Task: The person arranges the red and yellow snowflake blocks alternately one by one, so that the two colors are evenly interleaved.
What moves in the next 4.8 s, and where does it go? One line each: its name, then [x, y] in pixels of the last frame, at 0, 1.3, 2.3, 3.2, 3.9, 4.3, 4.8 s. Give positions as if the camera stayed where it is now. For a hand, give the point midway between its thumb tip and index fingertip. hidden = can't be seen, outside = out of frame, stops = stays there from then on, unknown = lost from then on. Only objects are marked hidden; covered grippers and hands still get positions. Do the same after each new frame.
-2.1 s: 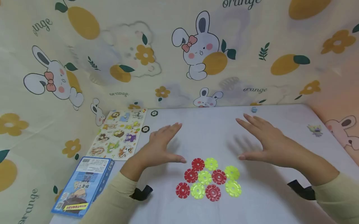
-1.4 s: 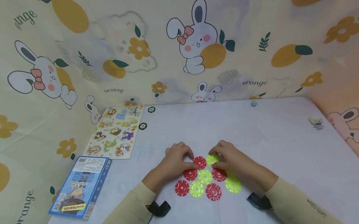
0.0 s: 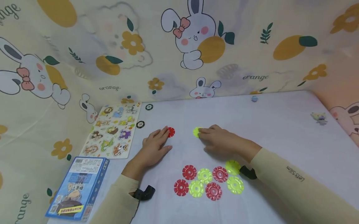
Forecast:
yellow snowflake block: [198, 132] [180, 130] stops
red snowflake block: [220, 174] [220, 174] [220, 175] [208, 134] [197, 130] [194, 129] [190, 128]
left hand: [174, 138] [174, 137] [184, 143] unknown
right hand: [203, 140] [183, 141] [223, 172] [216, 132] [200, 140] unknown

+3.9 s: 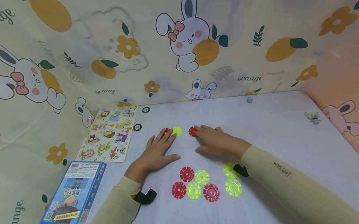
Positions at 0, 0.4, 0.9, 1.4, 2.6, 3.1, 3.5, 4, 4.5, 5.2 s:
yellow snowflake block: [231, 170] [231, 170] [231, 170] [231, 170] [230, 162] [213, 131] [207, 129] [200, 128] stops

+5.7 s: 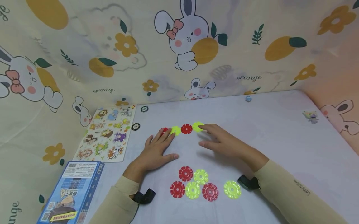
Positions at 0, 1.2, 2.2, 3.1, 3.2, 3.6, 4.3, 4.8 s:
red snowflake block: [210, 192] [215, 170] [214, 126] [209, 125] stops
right hand: [202, 137] [218, 163] [214, 136] [210, 137] [210, 137] [210, 135] [231, 165] [233, 183]

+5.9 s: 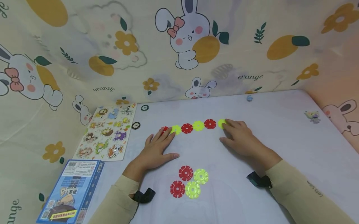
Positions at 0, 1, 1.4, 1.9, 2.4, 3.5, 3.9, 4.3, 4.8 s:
red snowflake block: [186, 173] [186, 173] [186, 173] [196, 150] [240, 121] [234, 121] stops
right hand: [225, 132] [210, 136] [187, 172] [199, 147] [246, 118] [235, 128] [234, 127] [216, 135] [205, 178]

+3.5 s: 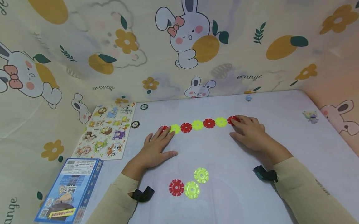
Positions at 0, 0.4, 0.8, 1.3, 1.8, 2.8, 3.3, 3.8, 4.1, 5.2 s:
yellow snowflake block: [201, 175] [201, 175] [201, 175] [203, 176] [220, 138] [247, 120] stops
right hand: [234, 127] [233, 127] [215, 134] [204, 177] [223, 136] [246, 127] [245, 128] [241, 121] [224, 126] [186, 179]

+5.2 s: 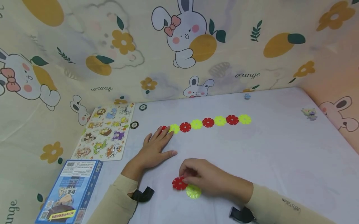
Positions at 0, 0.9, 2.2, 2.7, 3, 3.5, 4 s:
red snowflake block: [179, 183] [261, 118] [258, 120] stops
yellow snowflake block: [194, 190] [194, 190] [194, 190] [194, 190] [195, 189] [223, 138] [276, 119]
right hand: [185, 178] [269, 113] [242, 120] [196, 168] [197, 189] [226, 134] [281, 113]

